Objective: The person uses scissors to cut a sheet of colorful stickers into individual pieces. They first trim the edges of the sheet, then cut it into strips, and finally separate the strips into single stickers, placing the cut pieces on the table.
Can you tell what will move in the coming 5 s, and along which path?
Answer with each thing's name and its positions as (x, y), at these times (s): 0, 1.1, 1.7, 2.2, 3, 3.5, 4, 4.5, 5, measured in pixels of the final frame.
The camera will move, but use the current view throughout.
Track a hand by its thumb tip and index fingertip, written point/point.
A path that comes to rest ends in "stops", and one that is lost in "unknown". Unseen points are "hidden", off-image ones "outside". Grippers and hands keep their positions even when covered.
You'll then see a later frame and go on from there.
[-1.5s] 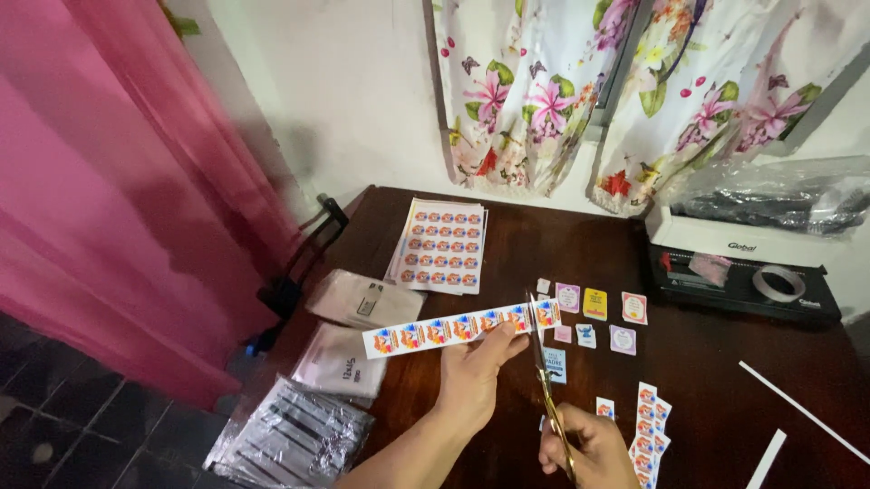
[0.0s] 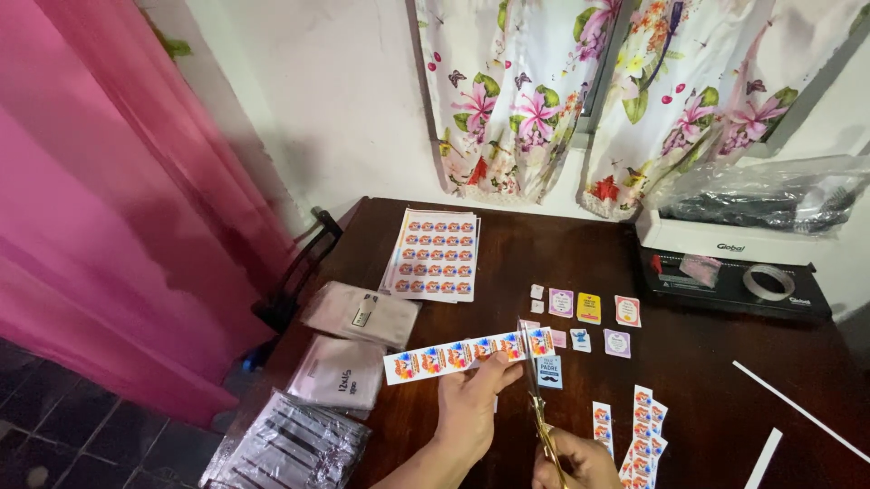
gold-handled scissors: (538, 407) (526, 413) (529, 411) (520, 416) (525, 413) (526, 418) (526, 422) (529, 418) (533, 418)
strip of colorful stickers: (469, 355) (469, 363) (461, 363) (473, 362) (479, 363) (483, 363) (480, 355) (497, 361) (501, 359)
left hand: (501, 354)/(509, 351) (485, 362)/(493, 359) (463, 363)/(466, 360) (480, 362)/(486, 358) (487, 365)/(496, 363) (459, 370)/(469, 368) (467, 359)/(471, 360) (487, 362)/(489, 369) (483, 363)/(486, 367)
right hand: (535, 462)/(546, 473) (525, 473)/(538, 477) (524, 469)/(546, 478) (521, 482)/(533, 472) (524, 482)/(541, 476) (524, 473)/(540, 481) (530, 476)/(531, 459) (530, 479)/(539, 473) (530, 476)/(548, 477)

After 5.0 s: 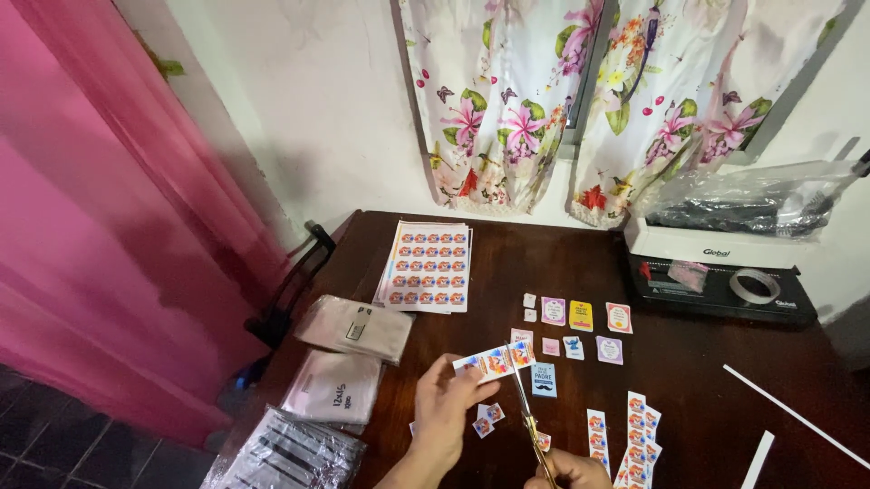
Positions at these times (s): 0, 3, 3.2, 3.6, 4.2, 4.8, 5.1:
gold-handled scissors: (529, 421) outside (650, 482) (635, 471) (668, 484) (650, 413) (561, 347)
strip of colorful stickers: (636, 441) (617, 472) (615, 468) (624, 466) (637, 484) (535, 351) (421, 401)
left hand: (476, 367)/(479, 371) (626, 477)/(602, 441) (599, 488)/(583, 464) outside outside (560, 381)/(573, 375) (500, 407)/(495, 405)
right hand: (528, 480)/(545, 480) outside (633, 488)/outside (620, 477)/(608, 486) outside (601, 444)/(610, 443) (543, 407)/(550, 400)

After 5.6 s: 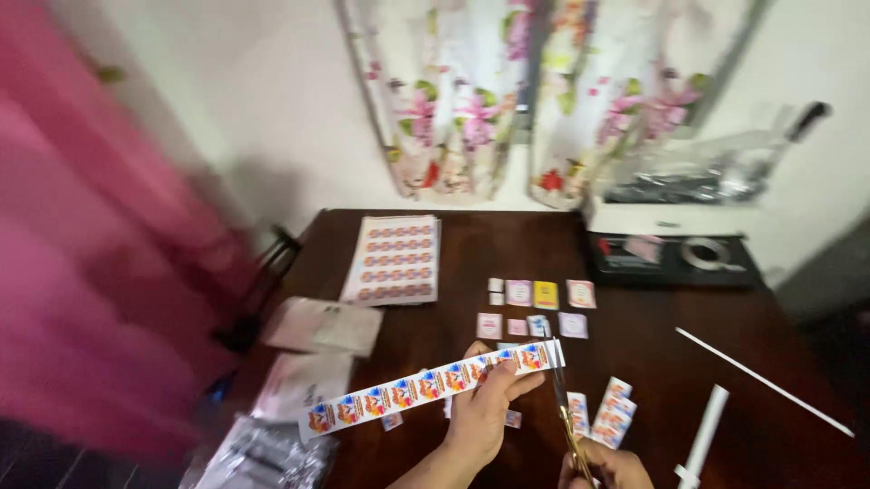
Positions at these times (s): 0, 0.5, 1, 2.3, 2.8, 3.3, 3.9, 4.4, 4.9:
gold-handled scissors: (564, 412) (696, 469) outside (472, 410) (472, 409) (469, 418) stops
strip of colorful stickers: (432, 386) (571, 386) (592, 391) (354, 412) (355, 406) (355, 410) (369, 406) (367, 403) (380, 399)
left hand: (508, 361)/(501, 368) (666, 390)/(657, 396) (693, 403)/(686, 409) (422, 365)/(421, 378) (397, 379)/(403, 378) (406, 371)/(409, 379) (419, 368)/(426, 371) (390, 389)/(394, 388) (406, 381)/(412, 380)
right hand: (569, 479)/(570, 474) outside outside (482, 463)/(497, 468) (482, 466)/(493, 461) (486, 469)/(495, 468) stops

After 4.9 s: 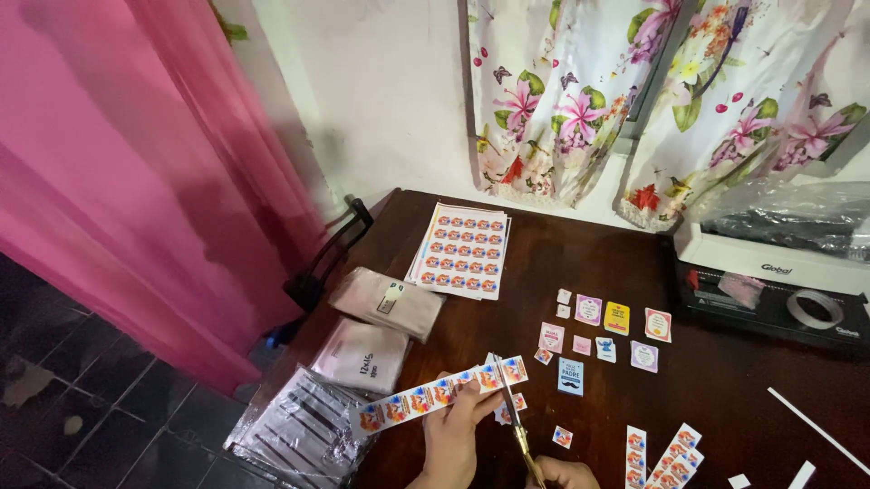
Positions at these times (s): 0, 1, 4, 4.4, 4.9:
strip of colorful stickers: (443, 393) (432, 383) (476, 385) stops
left hand: (472, 382)/(477, 382) (433, 378)/(436, 379) (480, 378)/(479, 382) (475, 380)/(475, 382) (468, 377)/(467, 384)
right hand: (526, 485)/(536, 487) (527, 480)/(530, 477) (546, 482)/(550, 487) (545, 481)/outside (538, 484)/(536, 477)

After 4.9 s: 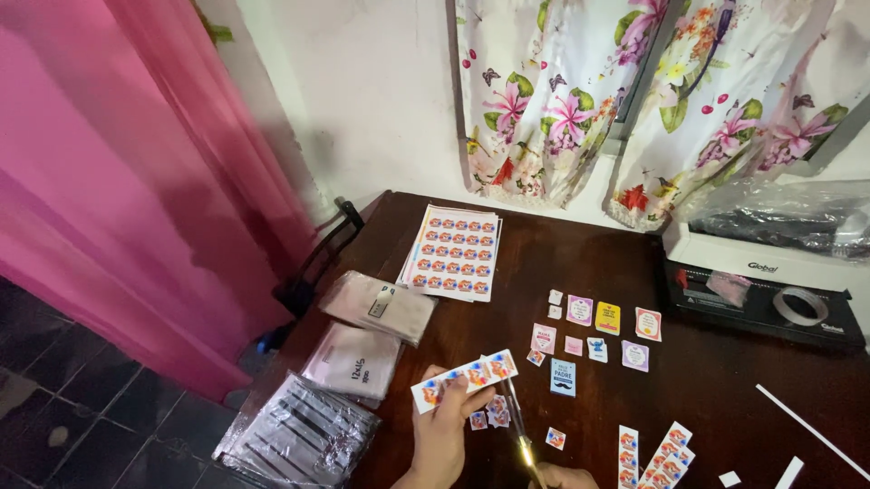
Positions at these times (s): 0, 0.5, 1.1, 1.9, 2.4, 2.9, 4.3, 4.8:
strip of colorful stickers: (465, 380) (485, 389) (472, 385) (492, 384) (495, 383) (488, 382) (482, 390) (496, 385)
left hand: (459, 377)/(458, 384) (480, 386)/(482, 392) (456, 383)/(461, 391) (478, 383)/(481, 391) (470, 385)/(476, 389) (472, 383)/(476, 385) (483, 390)/(487, 379) (496, 384)/(491, 385)

